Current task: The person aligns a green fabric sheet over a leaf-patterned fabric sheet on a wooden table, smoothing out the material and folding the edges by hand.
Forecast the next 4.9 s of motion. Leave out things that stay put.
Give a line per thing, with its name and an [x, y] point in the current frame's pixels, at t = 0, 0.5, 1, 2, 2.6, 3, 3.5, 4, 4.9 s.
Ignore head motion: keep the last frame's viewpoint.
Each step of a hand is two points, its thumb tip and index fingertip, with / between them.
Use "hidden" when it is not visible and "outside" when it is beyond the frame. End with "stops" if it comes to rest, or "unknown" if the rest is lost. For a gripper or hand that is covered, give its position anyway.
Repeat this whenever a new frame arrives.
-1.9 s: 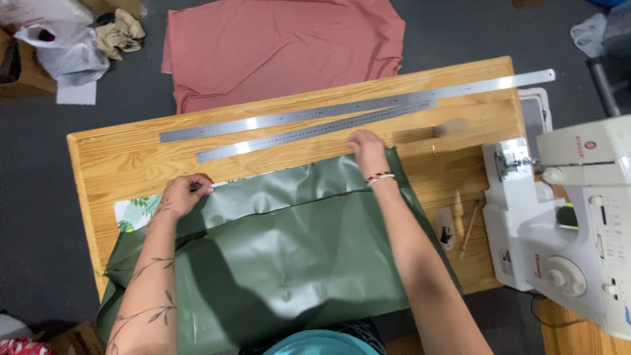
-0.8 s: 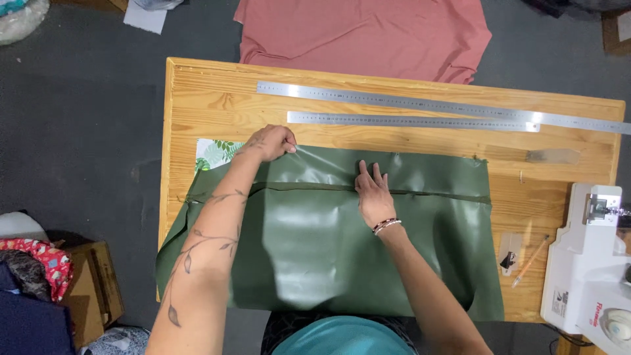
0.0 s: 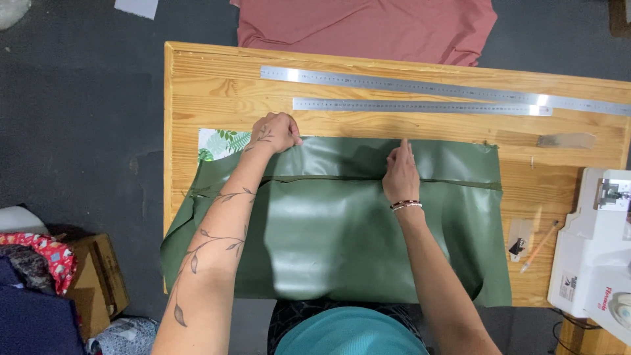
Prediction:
green vinyl fabric sheet: [340, 222] [340, 218] [342, 220] [347, 219] [346, 219] [347, 219] [344, 221] [349, 218] [356, 215]
left hand: [296, 142]/[297, 141] [301, 135]/[298, 128] [333, 187]/[331, 179] [294, 145]/[289, 142] [295, 146]/[301, 138] [303, 145]/[304, 143] [304, 143]/[304, 142] [308, 145]/[310, 144] [307, 143]/[313, 142]
right hand: [390, 161]/[399, 143] [393, 160]/[404, 142] [396, 152]/[399, 153] [396, 156]/[398, 156] [394, 157]/[396, 156] [367, 149]/[371, 149] [321, 143]/[322, 142] [323, 143]/[322, 140] [317, 145]/[321, 139]

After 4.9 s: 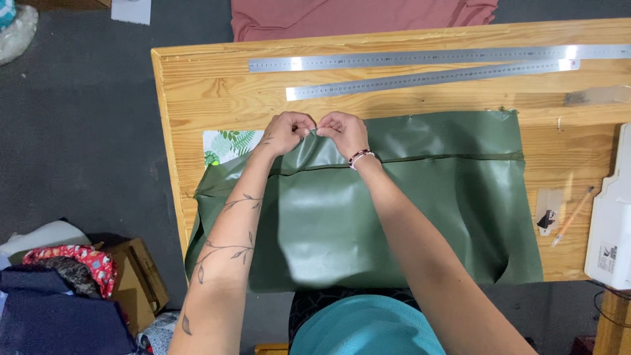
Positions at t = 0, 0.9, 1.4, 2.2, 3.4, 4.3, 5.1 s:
green vinyl fabric sheet: [365, 202] [364, 212] [363, 207] [358, 225] [369, 201] [371, 210] [369, 203]
neon yellow-green tag: [214, 162] [214, 162] [214, 162] [214, 162] hidden [225, 166] [232, 161]
left hand: [306, 133]/[313, 131] [208, 178]/[207, 192] [186, 162]/[194, 171] [244, 220]/[232, 199] [217, 186]/[208, 182] [222, 180]/[218, 171] [224, 172]/[224, 166]
right hand: [317, 134]/[319, 128] [308, 166]/[309, 163] [242, 154]/[247, 144] [235, 203]/[234, 186] [220, 172]/[218, 171] [271, 150]/[277, 139] [221, 147]/[217, 143]

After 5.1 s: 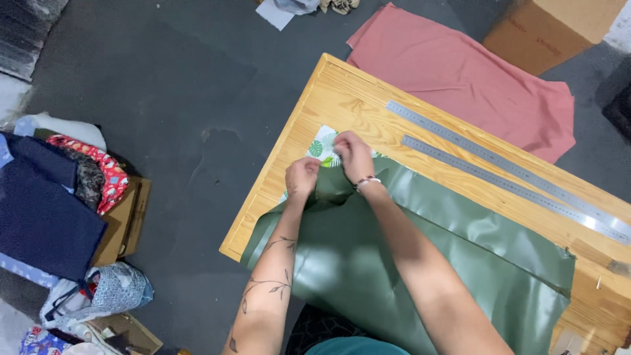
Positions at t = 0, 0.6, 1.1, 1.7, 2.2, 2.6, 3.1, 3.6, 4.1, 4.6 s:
green vinyl fabric sheet: [409, 261] [413, 267] [413, 267] [438, 280] [501, 316] stops
neon yellow-green tag: [326, 162] [461, 239] [506, 312] [454, 239] [495, 259] [470, 288] outside outside outside outside
left hand: [316, 166]/[319, 162] [451, 239]/[450, 223] [496, 313]/[499, 297] [364, 168]/[346, 164] [490, 261]/[493, 239] [459, 284]/[458, 278] outside [469, 350]/[464, 347] [494, 346]/[491, 343] outside
right hand: [336, 146]/[336, 142] [482, 257]/[490, 256] [516, 315]/[524, 316] [471, 240]/[477, 238] [506, 263]/[510, 263] [489, 293]/[491, 292] outside outside outside outside

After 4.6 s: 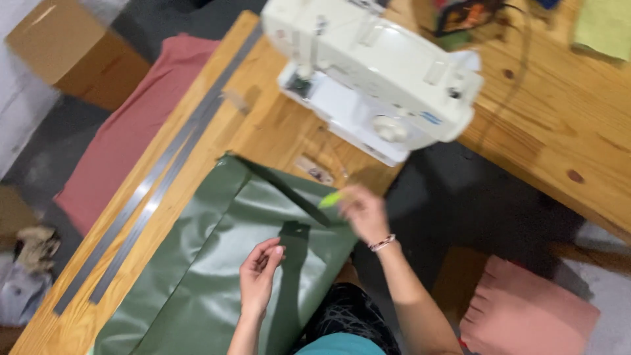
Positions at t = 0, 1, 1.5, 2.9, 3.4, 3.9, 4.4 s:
green vinyl fabric sheet: [222, 266] [222, 266] [219, 307] [193, 314] [180, 340] [178, 345] [185, 337]
left hand: [277, 253]/[277, 244] outside outside outside outside outside outside
right hand: [343, 206]/[339, 204] [298, 230]/[297, 231] [149, 309]/[144, 311] [106, 308]/[106, 307] outside outside outside

